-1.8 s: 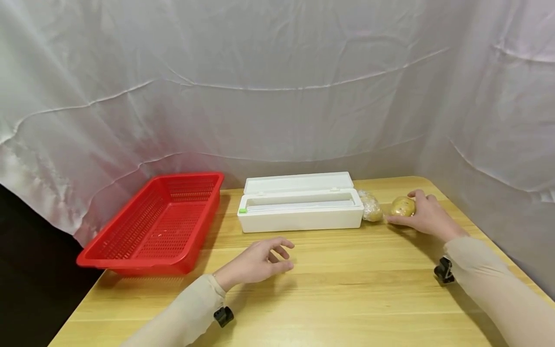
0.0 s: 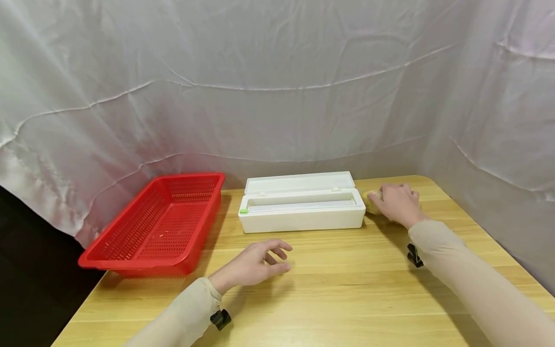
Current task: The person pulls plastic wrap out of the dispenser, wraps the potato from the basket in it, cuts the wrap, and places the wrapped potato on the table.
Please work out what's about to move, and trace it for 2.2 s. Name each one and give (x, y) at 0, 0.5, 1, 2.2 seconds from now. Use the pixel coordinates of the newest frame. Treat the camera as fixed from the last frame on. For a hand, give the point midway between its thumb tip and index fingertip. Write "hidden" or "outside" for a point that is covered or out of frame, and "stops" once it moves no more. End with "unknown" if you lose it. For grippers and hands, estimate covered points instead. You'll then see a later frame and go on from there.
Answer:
left hand: (293, 259) (294, 260) (294, 262) (275, 244)
right hand: (376, 196) (380, 201) (379, 209) (373, 210)

